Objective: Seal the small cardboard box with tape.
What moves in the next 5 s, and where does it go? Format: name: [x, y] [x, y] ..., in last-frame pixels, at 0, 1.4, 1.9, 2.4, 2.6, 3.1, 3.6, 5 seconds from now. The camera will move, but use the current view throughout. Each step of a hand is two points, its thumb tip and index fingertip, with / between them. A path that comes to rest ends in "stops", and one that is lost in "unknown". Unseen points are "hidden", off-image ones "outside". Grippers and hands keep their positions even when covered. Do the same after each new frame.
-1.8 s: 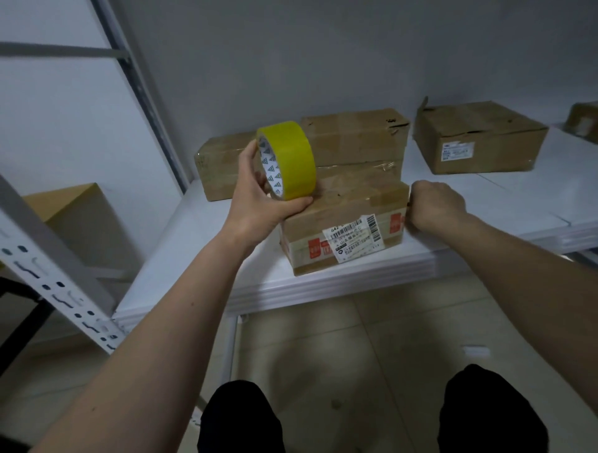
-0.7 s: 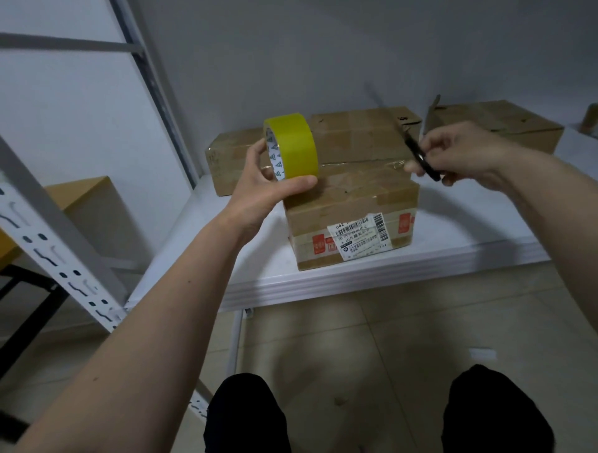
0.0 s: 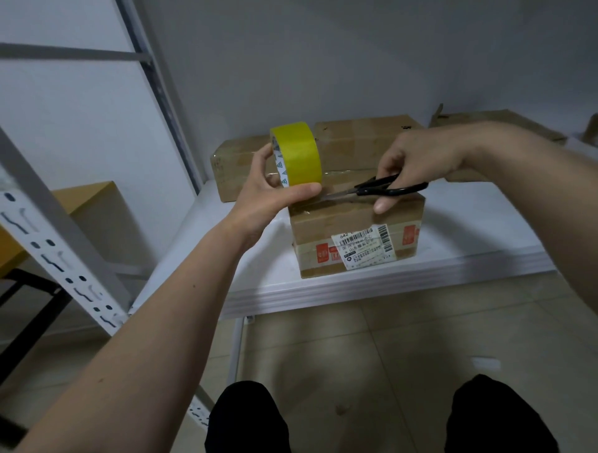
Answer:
yellow tape roll: [296, 156] [296, 154] [296, 152] [288, 157] [293, 155] [269, 141] [259, 138] [254, 134]
black-handled scissors: [366, 191] [351, 188] [338, 192] [332, 193] [329, 192] [333, 195] [409, 161] hidden
left hand: [321, 193]/[285, 148] [317, 192]/[288, 148] [317, 191]/[289, 147] [312, 191]/[292, 158] [315, 188]/[295, 154] [298, 165]/[276, 141] [290, 162]/[260, 139] [284, 134]/[265, 135]
right hand: [375, 211]/[380, 203] [353, 214]/[373, 204] [341, 219]/[365, 200] [333, 218]/[350, 211] [327, 218]/[347, 211] [338, 221]/[361, 207] [390, 175]/[422, 178] [293, 156]/[294, 157]

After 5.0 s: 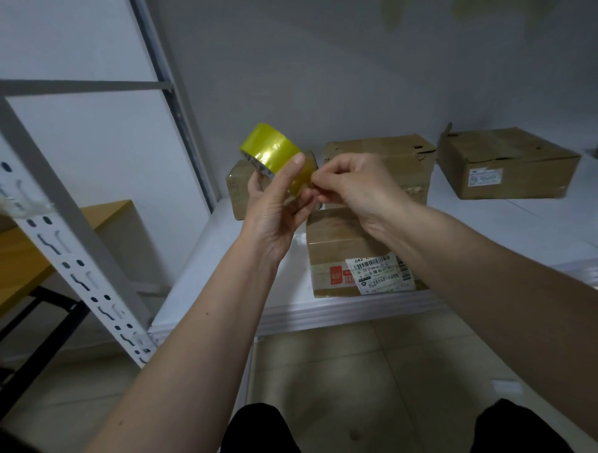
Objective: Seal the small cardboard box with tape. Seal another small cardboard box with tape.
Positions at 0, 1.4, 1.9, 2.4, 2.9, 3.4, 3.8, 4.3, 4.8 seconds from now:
yellow tape roll: [277, 159] [273, 164] [234, 205] [260, 279] stops
small cardboard box with red print and barcode label: [364, 254] [364, 254] [364, 254] [364, 254] [364, 254] [364, 254] [374, 257] [395, 211] [384, 191]
left hand: [304, 158]/[283, 158] [297, 167]/[283, 164] [265, 227]/[236, 199] [284, 314]/[252, 241] [282, 318]/[246, 243] [232, 311]/[226, 251] [339, 221]/[317, 225] [363, 214]/[333, 193] [321, 197]/[312, 203]
right hand: [312, 178]/[314, 180] [299, 186]/[305, 182] [258, 249]/[264, 242] [268, 327]/[275, 328] [277, 333]/[273, 327] [333, 294]/[330, 290] [434, 216]/[427, 225] [399, 236]/[460, 180] [451, 231]/[452, 206]

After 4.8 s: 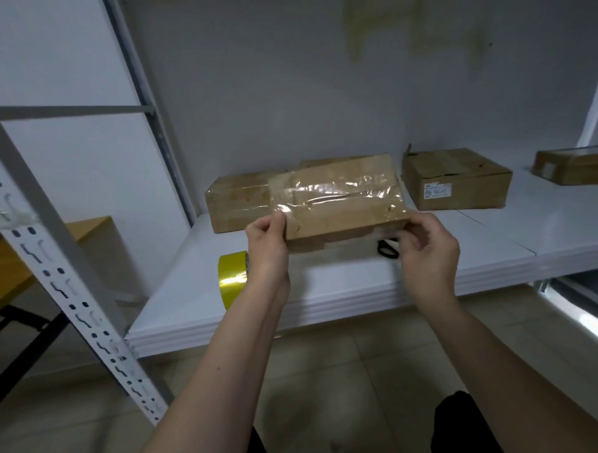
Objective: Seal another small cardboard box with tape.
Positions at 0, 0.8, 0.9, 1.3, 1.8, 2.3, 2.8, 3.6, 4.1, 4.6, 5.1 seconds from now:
yellow tape roll: [235, 278] [235, 278] [235, 278] [235, 278] [235, 278] [235, 278] [235, 278] [240, 280] [245, 305] [243, 239] [324, 268]
small cardboard box with red print and barcode label: [339, 201] [331, 220] [329, 222] [338, 227] [343, 257] [335, 252] [332, 252] [333, 245] stops
left hand: [285, 207]/[279, 213] [293, 207]/[277, 186] [293, 195]/[273, 177] [322, 217]/[298, 194] [323, 251]/[330, 228] [316, 238]/[319, 226] [306, 233]/[317, 231] [259, 311]/[248, 318] [235, 326]/[225, 300] [244, 297]/[244, 272] [279, 298]/[292, 291]
right hand: [397, 235]/[397, 213] [366, 254]/[396, 198] [357, 257]/[389, 200] [372, 223]/[375, 247] [361, 232]/[373, 246] [351, 220]/[354, 230] [358, 210]/[359, 223] [252, 288]/[255, 244] [258, 279]/[237, 271] [269, 233]/[245, 211] [336, 274]/[336, 264]

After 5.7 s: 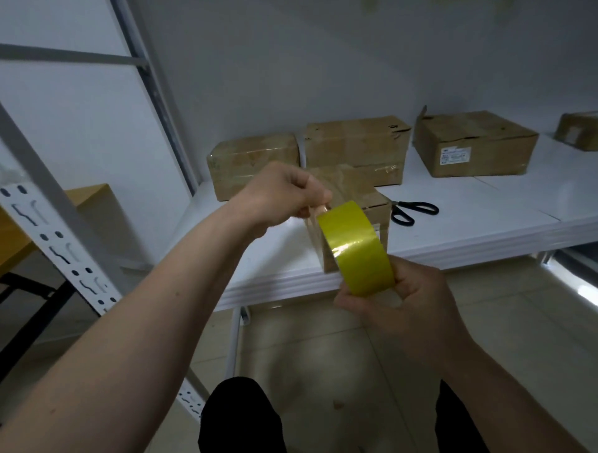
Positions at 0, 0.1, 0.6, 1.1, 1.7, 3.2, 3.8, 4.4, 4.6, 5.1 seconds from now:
yellow tape roll: [356, 248] [359, 243] [369, 247] [358, 257] [347, 258] [347, 315] [356, 295] [365, 287] [364, 290] [371, 281]
left hand: [322, 198]/[326, 201] [324, 185]/[329, 188] [323, 168]/[323, 177] [331, 187]/[312, 192] [327, 193]/[294, 153] [346, 255]/[332, 197] [343, 233]/[327, 193] [329, 261]/[350, 298] [335, 280]/[341, 292] [311, 220]/[327, 255]
right hand: [330, 304]/[340, 282] [323, 295]/[344, 277] [354, 292]/[355, 272] [325, 279]/[346, 284] [329, 273]/[337, 284] [349, 291]/[344, 325] [378, 273]/[358, 299] [394, 267]/[384, 317] [376, 282]/[379, 322] [381, 275]/[379, 317]

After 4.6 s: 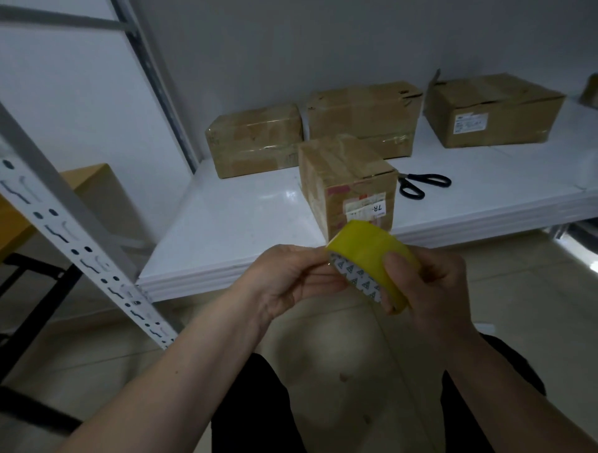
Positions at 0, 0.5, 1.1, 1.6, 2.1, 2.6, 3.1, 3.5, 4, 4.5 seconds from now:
yellow tape roll: [372, 264] [381, 254] [372, 242] [362, 223] [359, 190] [345, 181] [338, 179] [345, 194] [349, 233] [355, 234]
small cardboard box with red print and barcode label: [348, 187] [348, 187] [348, 187] [348, 187] [348, 187] [348, 187] [348, 187] [346, 180] [345, 182] [331, 184]
left hand: [341, 255]/[347, 268] [315, 192]/[332, 229] [315, 171]/[322, 180] [323, 131]/[322, 138] [318, 141]/[320, 151] [315, 147]/[317, 150] [302, 156]/[281, 143] [320, 197]/[334, 160] [341, 182]/[339, 164] [350, 193]/[335, 162]
right hand: [385, 255]/[388, 298] [391, 248]/[388, 292] [366, 245]/[367, 272] [348, 228]/[347, 243] [336, 187]/[340, 202] [342, 175]/[328, 186] [341, 173]/[321, 173] [344, 179]/[329, 197] [344, 219]/[339, 240] [360, 214]/[351, 231]

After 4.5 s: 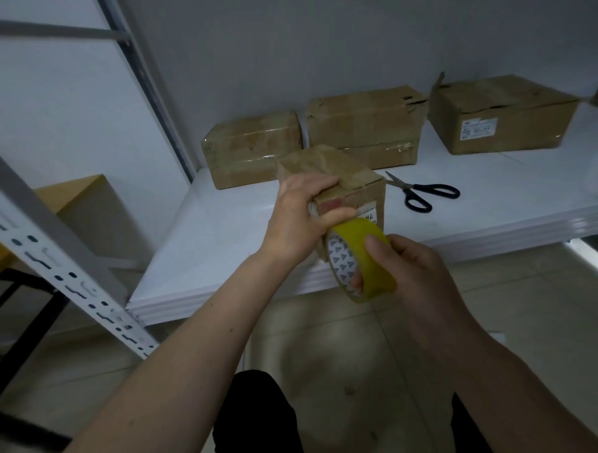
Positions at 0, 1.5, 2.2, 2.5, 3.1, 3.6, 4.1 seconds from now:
yellow tape roll: [360, 259] [367, 194] [357, 67] [358, 63] [395, 55] [442, 69] [430, 125]
small cardboard box with red print and barcode label: [333, 194] [328, 158] [350, 177] [348, 179] stops
left hand: [354, 209]/[336, 175] [312, 143]/[291, 153] [318, 118]/[338, 120] [380, 136]/[356, 114] [358, 145]/[324, 94] [356, 148]/[325, 99] [356, 146]/[327, 103]
right hand: [365, 237]/[355, 256] [355, 168]/[366, 132] [429, 15]/[375, 51] [374, 65]/[373, 92] [401, 58]/[405, 73] [445, 66]/[436, 71] [433, 127]/[431, 132]

